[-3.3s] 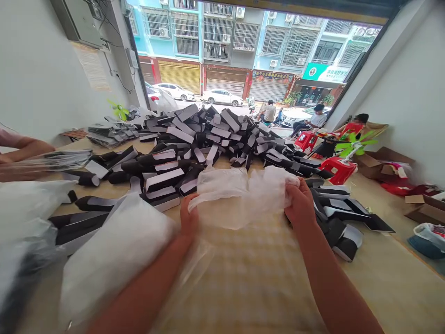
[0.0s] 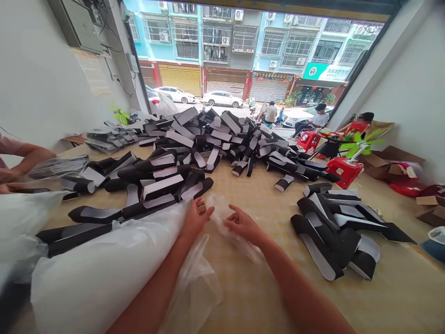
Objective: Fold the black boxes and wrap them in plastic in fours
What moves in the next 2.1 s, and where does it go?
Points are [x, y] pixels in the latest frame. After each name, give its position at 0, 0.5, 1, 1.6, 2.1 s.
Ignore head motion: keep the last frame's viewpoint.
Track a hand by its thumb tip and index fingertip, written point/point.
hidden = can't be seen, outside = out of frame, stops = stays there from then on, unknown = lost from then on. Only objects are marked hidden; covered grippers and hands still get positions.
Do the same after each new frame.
clear plastic sheet: [233, 232] [232, 244] [240, 228] [238, 235] [236, 228]
left hand: [212, 207]/[202, 199] [213, 210]/[208, 200] [206, 204]/[203, 199] [199, 201]/[197, 197] [218, 218]/[218, 209]
right hand: [224, 222]/[226, 206] [224, 210]/[230, 202] [268, 201]/[265, 203] [241, 207]/[232, 204] [238, 207]/[250, 194]

